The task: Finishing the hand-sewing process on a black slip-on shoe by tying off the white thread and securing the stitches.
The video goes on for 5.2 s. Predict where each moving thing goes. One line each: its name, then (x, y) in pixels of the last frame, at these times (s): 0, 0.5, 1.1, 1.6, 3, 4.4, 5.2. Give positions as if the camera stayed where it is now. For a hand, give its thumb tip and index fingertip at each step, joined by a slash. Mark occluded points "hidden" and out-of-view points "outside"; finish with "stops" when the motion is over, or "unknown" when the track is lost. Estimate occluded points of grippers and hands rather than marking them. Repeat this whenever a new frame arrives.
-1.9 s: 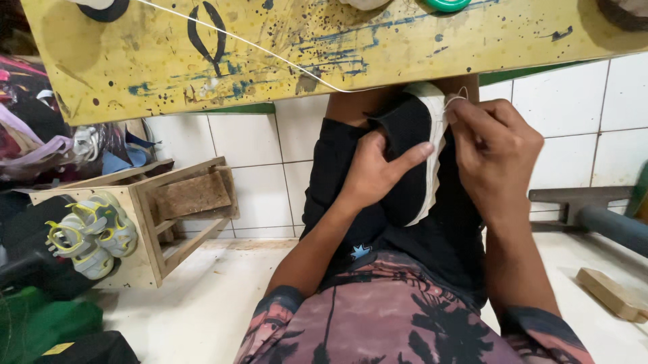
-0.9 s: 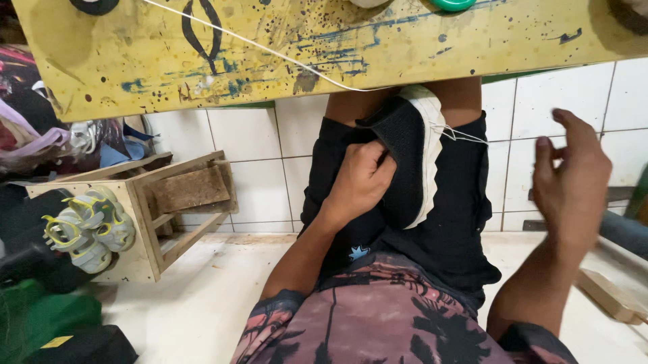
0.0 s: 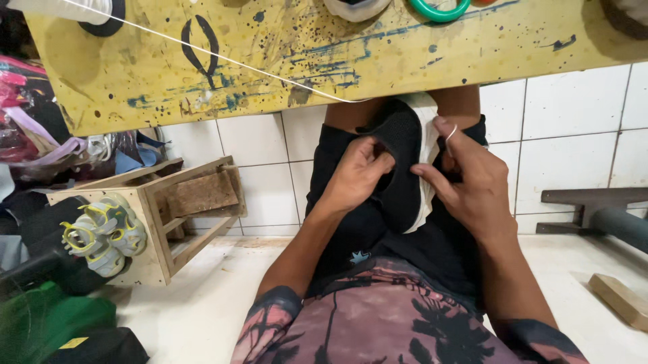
black slip-on shoe with white sole: (406, 162) (404, 162) (400, 165) (392, 164) (388, 168) (411, 164) (413, 164)
white sewing thread: (450, 132) (433, 151) (448, 143) (450, 117) (442, 121) (444, 138) (444, 139)
left hand: (392, 156)/(396, 150) (393, 154)/(398, 154) (374, 155)/(373, 165) (398, 157)/(393, 144) (400, 163)/(381, 172) (403, 161)/(400, 160) (403, 155)/(380, 173)
right hand: (419, 162)/(440, 122) (412, 165)/(436, 159) (425, 175)/(438, 150) (496, 153)/(480, 133) (424, 162)/(411, 157) (450, 144)/(451, 140) (451, 145)/(457, 137)

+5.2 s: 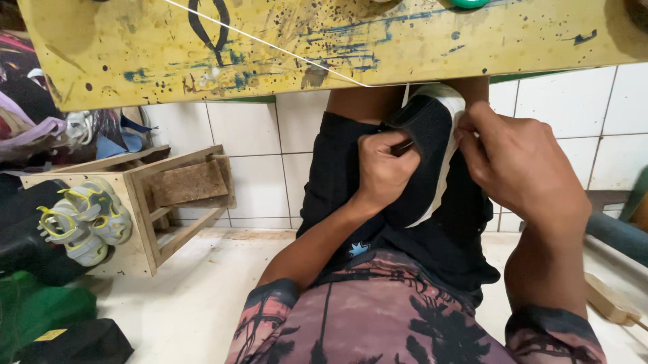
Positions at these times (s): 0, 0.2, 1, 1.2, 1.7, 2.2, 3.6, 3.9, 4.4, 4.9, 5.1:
black slip-on shoe with white sole: (425, 155) (423, 154) (423, 153) (422, 154) (422, 155) (407, 157) (402, 155) (405, 155) (399, 156) stops
white sewing thread: (459, 129) (455, 123) (476, 120) (473, 127) (465, 108) (465, 138) (437, 145) (463, 143) (422, 150) (422, 147) (439, 141)
left hand: (415, 145)/(391, 162) (407, 143)/(389, 155) (419, 135)/(400, 150) (409, 134)/(394, 148) (418, 140)/(419, 153) (387, 143)/(375, 156) (379, 145)/(385, 146) (393, 144)/(400, 138) (391, 149)/(396, 144) (381, 151)/(389, 148) (370, 147)/(374, 155)
right hand: (464, 136)/(471, 129) (461, 131)/(470, 130) (490, 129)/(479, 137) (480, 146)/(466, 127) (463, 115)/(455, 112) (521, 145)/(508, 163) (411, 153)/(433, 154) (426, 151)/(434, 123) (404, 150)/(439, 175) (406, 146)/(440, 171) (423, 165)/(431, 152)

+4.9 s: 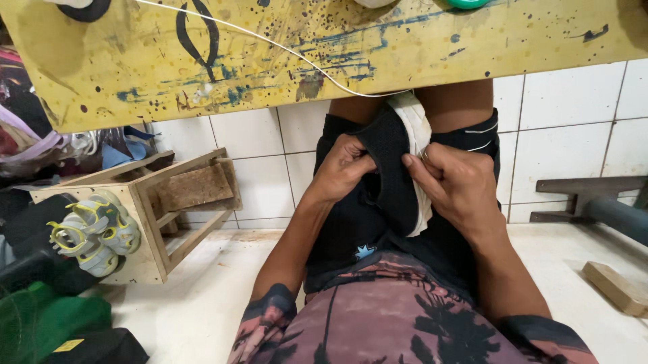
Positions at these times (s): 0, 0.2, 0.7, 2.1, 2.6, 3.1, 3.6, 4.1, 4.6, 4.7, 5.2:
black slip-on shoe with white sole: (398, 163) (400, 165) (399, 164) (393, 164) (395, 164) (413, 164) (424, 166) stops
white sewing thread: (425, 155) (442, 147) (458, 119) (451, 123) (468, 113) (478, 109) (393, 154) (485, 114) (473, 121) stops
left hand: (383, 158)/(391, 155) (372, 154)/(377, 162) (403, 151)/(398, 137) (400, 156)/(394, 160) (405, 155)/(389, 163) (377, 156)/(392, 150) (379, 151)/(389, 147) (410, 156)/(403, 164) (414, 151)/(421, 146) (409, 154)/(406, 166) (410, 160)/(405, 163)
right hand: (408, 156)/(445, 181) (427, 175)/(434, 161) (444, 166)/(436, 157) (427, 161)/(416, 150) (428, 150)/(414, 148) (446, 147)/(440, 140) (460, 146)/(464, 138) (456, 147)/(464, 139) (467, 131)/(480, 134) (484, 135)/(503, 130) (472, 148)/(467, 151)

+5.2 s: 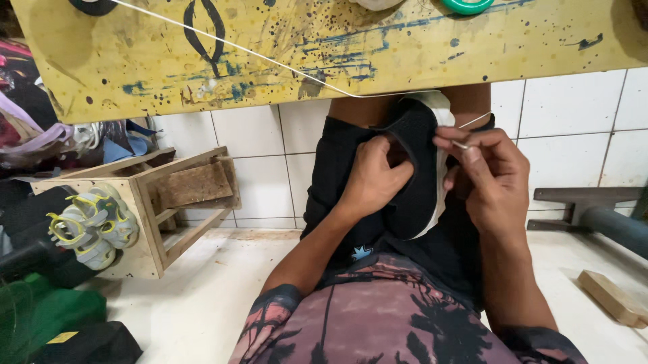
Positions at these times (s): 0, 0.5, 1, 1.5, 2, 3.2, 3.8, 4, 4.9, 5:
black slip-on shoe with white sole: (418, 163) (419, 163) (414, 165) (402, 169) (395, 174) (412, 168) (408, 168) (399, 169) (391, 167) (392, 166)
white sewing thread: (469, 124) (458, 145) (455, 125) (468, 145) (427, 151) (443, 147) (436, 150) (442, 150) (424, 149) (424, 148)
left hand: (407, 159)/(402, 161) (407, 156)/(402, 149) (408, 165)/(401, 179) (383, 172)/(380, 169) (352, 167)/(372, 174) (408, 154)/(415, 148) (402, 149)/(408, 153) (384, 151)/(392, 155) (400, 166)/(393, 151) (399, 166)/(392, 152)
right hand: (468, 147)/(463, 150) (471, 169)/(460, 126) (454, 129)/(445, 132) (595, 147)/(582, 171) (395, 184)/(429, 170) (424, 154)/(439, 160) (420, 151)/(437, 159) (432, 165)/(442, 154) (420, 161)/(411, 155) (420, 159)/(413, 153)

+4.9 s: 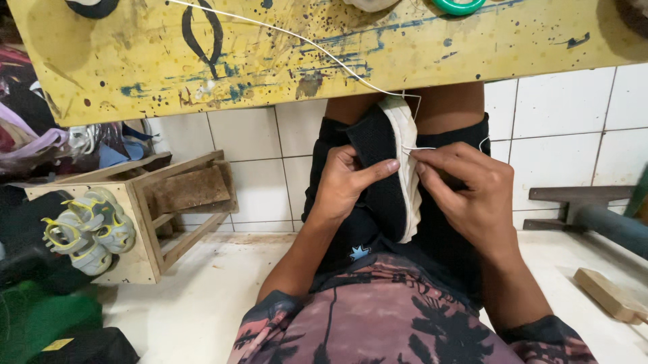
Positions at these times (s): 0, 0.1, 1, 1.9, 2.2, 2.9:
black slip-on shoe with white sole: (388, 167) (389, 167) (392, 168) (404, 167) (413, 167) (411, 166)
white sewing thread: (420, 149) (420, 147) (416, 148) (423, 132) (439, 143) (437, 141)
left hand: (397, 166)/(390, 152) (396, 167)/(389, 152) (400, 170)/(391, 156) (416, 159)/(389, 171) (397, 162)/(377, 172) (398, 152)/(402, 151)
right hand: (417, 160)/(408, 155) (417, 159)/(410, 153) (424, 161)/(416, 156) (431, 156)/(436, 155) (450, 152)/(449, 149) (448, 151)/(444, 143)

